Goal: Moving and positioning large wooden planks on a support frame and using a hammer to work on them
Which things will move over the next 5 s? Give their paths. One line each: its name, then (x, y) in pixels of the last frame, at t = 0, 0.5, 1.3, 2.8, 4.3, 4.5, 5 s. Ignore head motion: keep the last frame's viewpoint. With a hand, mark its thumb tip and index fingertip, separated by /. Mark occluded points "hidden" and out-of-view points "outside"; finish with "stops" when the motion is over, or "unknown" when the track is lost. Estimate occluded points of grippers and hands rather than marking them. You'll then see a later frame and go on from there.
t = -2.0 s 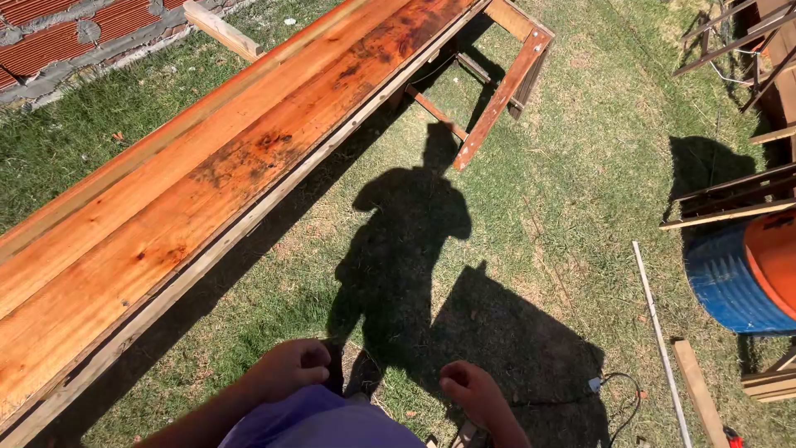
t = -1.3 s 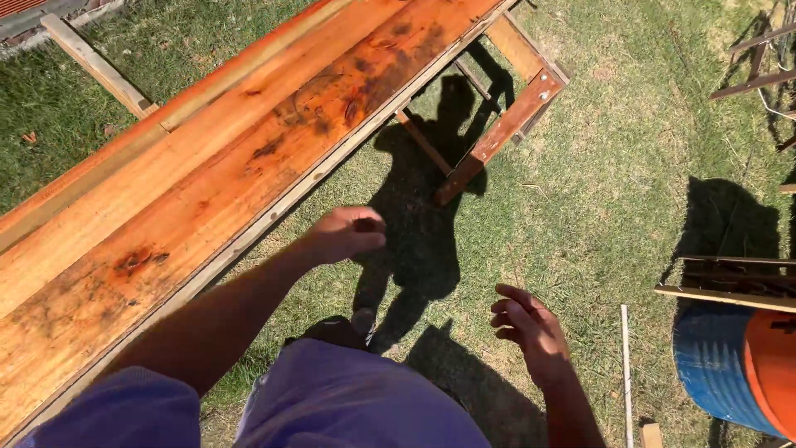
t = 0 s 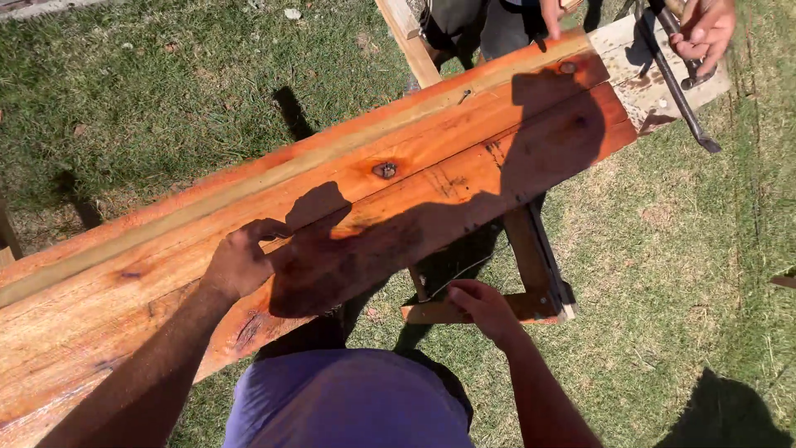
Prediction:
long orange-stained wooden plank panel: (280, 249) (280, 249) (323, 238) (299, 288) (305, 344) (304, 344) (299, 341)
left hand: (295, 251)/(289, 234) (315, 218)/(304, 205) (276, 168)/(263, 170) (295, 189)/(269, 208) (225, 395)/(211, 378) outside outside
right hand: (452, 290)/(450, 285) (521, 196)/(509, 200) (534, 176)/(523, 189) (563, 212)/(543, 223) (592, 307)/(577, 307) (588, 306)/(575, 312) (573, 303)/(564, 308)

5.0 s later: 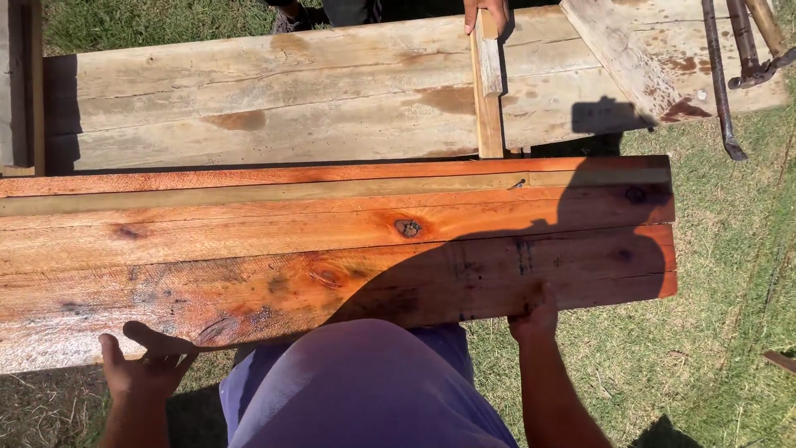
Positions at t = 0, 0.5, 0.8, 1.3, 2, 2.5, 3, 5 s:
long orange-stained wooden plank panel: (280, 255) (279, 249) (280, 250) (284, 251) (285, 251) (183, 265) (185, 260) (298, 247)
left hand: (101, 334)/(155, 332) (139, 314)/(163, 323) (140, 313)/(165, 319) (139, 314)/(166, 323) (141, 314)/(165, 323) (151, 305)/(179, 329) (155, 311)/(180, 330) (142, 310)/(158, 317)
right hand: (544, 279)/(534, 283) (584, 282)/(558, 276) (589, 271)/(576, 279) (581, 271)/(574, 276) (580, 271)/(573, 275) unknown

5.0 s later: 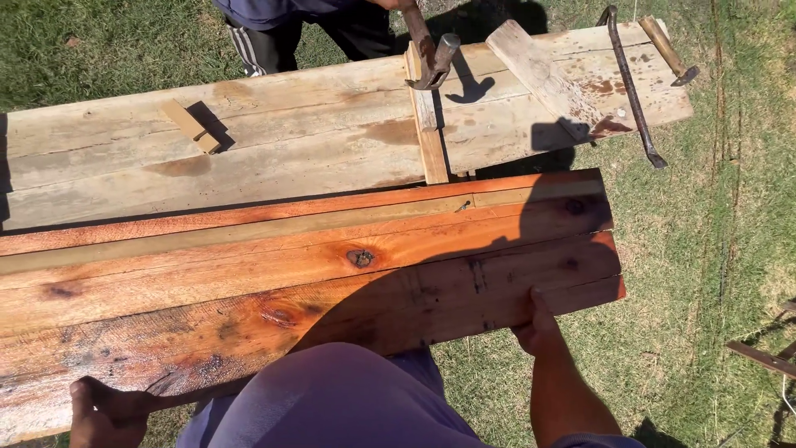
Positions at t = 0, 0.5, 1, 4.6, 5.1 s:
long orange-stained wooden plank panel: (249, 292) (216, 296) (214, 297) (244, 293) (243, 293)
left hand: (75, 380)/(95, 385) (87, 383)/(116, 388) (88, 384)/(115, 388) unknown

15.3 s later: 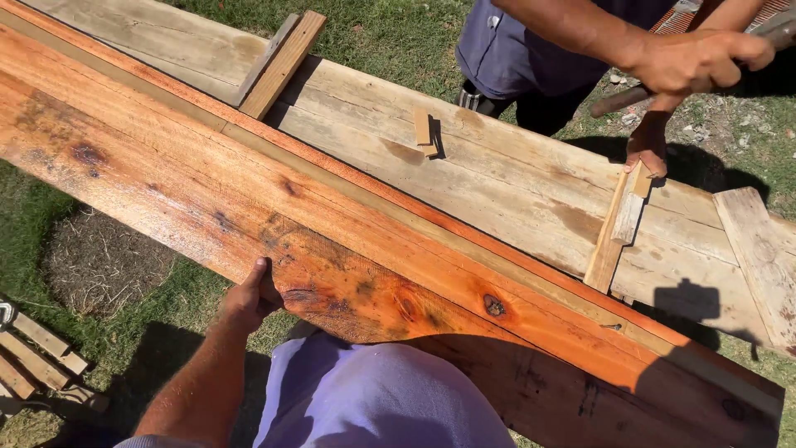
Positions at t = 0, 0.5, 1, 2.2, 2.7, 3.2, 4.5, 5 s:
long orange-stained wooden plank panel: (305, 224) (226, 191) (324, 238) (377, 265) (376, 267) (377, 266) (314, 234) (293, 225)
left hand: (264, 258)/(268, 284) (274, 260)/(282, 285) (264, 260)/(268, 283) (253, 253)/(259, 270) (253, 254)/(259, 272) (251, 254)/(260, 268) (260, 261)/(263, 282) (267, 259)/(266, 283)

